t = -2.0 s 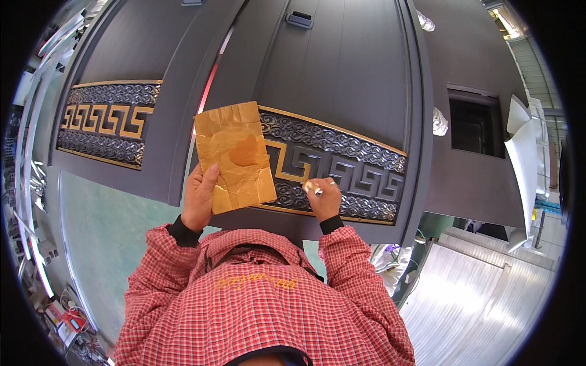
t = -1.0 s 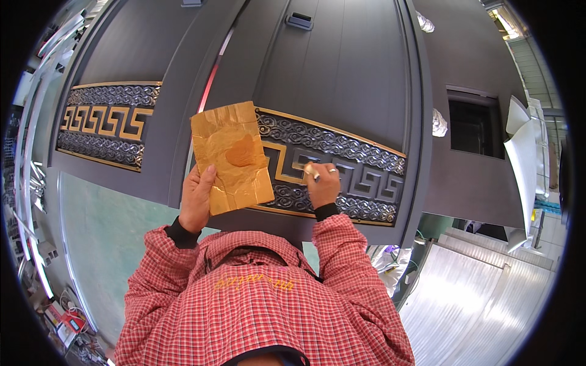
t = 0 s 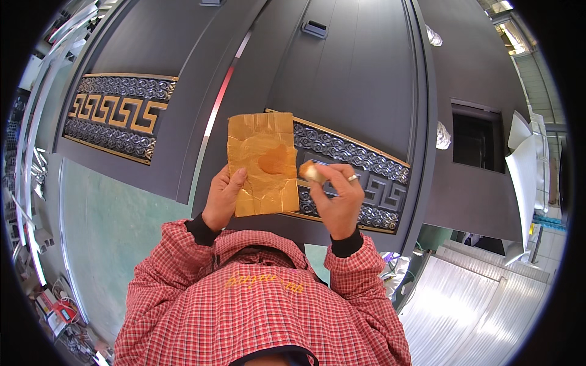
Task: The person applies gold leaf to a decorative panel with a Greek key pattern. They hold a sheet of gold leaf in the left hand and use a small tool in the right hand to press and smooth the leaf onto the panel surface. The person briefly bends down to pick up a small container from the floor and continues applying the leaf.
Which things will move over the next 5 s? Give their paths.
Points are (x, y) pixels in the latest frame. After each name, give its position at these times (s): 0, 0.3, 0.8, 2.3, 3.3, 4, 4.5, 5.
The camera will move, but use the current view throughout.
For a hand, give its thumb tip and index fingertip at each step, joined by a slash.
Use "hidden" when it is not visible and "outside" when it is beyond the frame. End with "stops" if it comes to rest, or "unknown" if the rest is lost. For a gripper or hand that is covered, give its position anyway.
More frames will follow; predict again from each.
gold-colored cardboard sheet with paint patch: (263, 164) (263, 164) (251, 157) (256, 157) (258, 156) (264, 156) stops
small gold-tipped dabbing tool: (312, 173) (312, 174) (314, 160) (339, 156) (329, 165) (337, 167) (337, 169) (337, 180)
left hand: (242, 169)/(253, 162) (242, 170)/(252, 162) (230, 162)/(241, 155) (235, 164)/(245, 156) (238, 160)/(247, 154) (244, 160)/(252, 154) stops
right hand: (316, 183)/(319, 169) (317, 181)/(315, 169) (312, 164)/(314, 157) (340, 162)/(342, 152) (330, 168)/(330, 161) (336, 170)/(338, 164) (336, 171)/(339, 165) (334, 183)/(337, 176)

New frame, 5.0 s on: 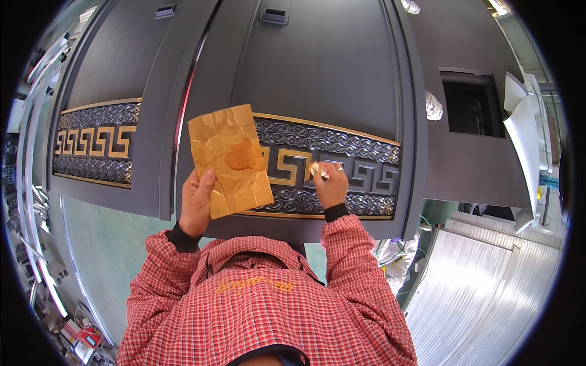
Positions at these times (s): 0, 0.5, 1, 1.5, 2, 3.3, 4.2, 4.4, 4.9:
gold-colored cardboard sheet with paint patch: (231, 161) (231, 161) (236, 160) (234, 161) (246, 174) (215, 169) stops
small gold-tipped dabbing tool: (319, 171) (312, 187) (314, 187) (337, 190) (298, 179) (288, 164) (301, 167) (301, 185) (291, 185)
left hand: (209, 171)/(219, 159) (210, 170)/(219, 159) (213, 168)/(224, 159) (212, 169)/(223, 161) (224, 182)/(235, 172) (194, 181)/(204, 167) stops
right hand: (316, 175)/(318, 167) (312, 189)/(314, 183) (317, 191)/(318, 185) (335, 191)/(337, 185) (303, 189)/(305, 176) (288, 167)/(288, 161) (300, 171)/(301, 164) (299, 186)/(300, 179) (290, 188)/(291, 182)

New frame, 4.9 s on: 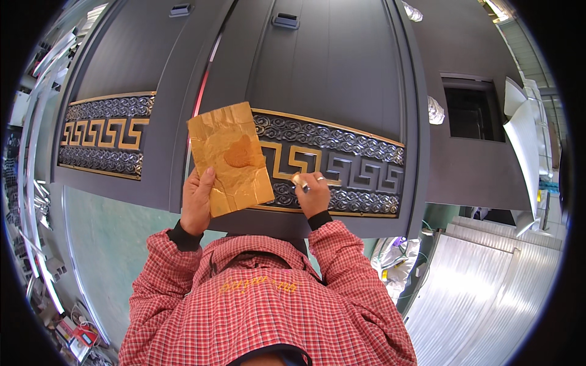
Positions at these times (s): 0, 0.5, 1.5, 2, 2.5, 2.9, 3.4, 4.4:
gold-colored cardboard sheet with paint patch: (231, 159) (252, 167) (269, 155) (267, 150) (268, 147) (272, 146) (276, 147) (285, 154)
small gold-tipped dabbing tool: (300, 182) (341, 179) (344, 170) (332, 176) (334, 175) (343, 175) (342, 179) (358, 178)
left hand: (209, 169)/(219, 157) (230, 175)/(240, 164) (248, 159)/(257, 153) (246, 154)/(255, 146) (248, 152)/(257, 145) (252, 150)/(260, 143) (255, 150)/(263, 144) (264, 157)/(273, 151)
right hand: (300, 185)/(301, 179) (340, 186)/(346, 175) (345, 174)/(348, 166) (330, 177)/(331, 171) (333, 177)/(333, 172) (342, 178)/(344, 171) (342, 180)/(343, 176) (359, 185)/(364, 174)

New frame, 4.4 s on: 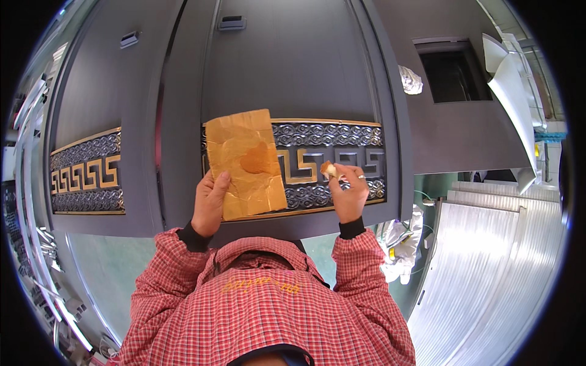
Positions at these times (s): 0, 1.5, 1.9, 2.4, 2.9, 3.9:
gold-colored cardboard sheet with paint patch: (245, 165) (240, 154) (240, 153) (240, 152) (242, 153) (262, 180)
small gold-tipped dabbing tool: (331, 171) (319, 153) (332, 154) (333, 153) (326, 155) (333, 183)
left hand: (224, 172)/(233, 163) (220, 162)/(228, 153) (219, 161)/(229, 152) (220, 161)/(229, 151) (221, 161)/(230, 152) (243, 191)/(252, 182)
right hand: (333, 178)/(336, 166) (320, 158)/(319, 149) (330, 159)/(331, 150) (332, 158)/(333, 150) (326, 159)/(325, 151) (338, 189)/(338, 179)

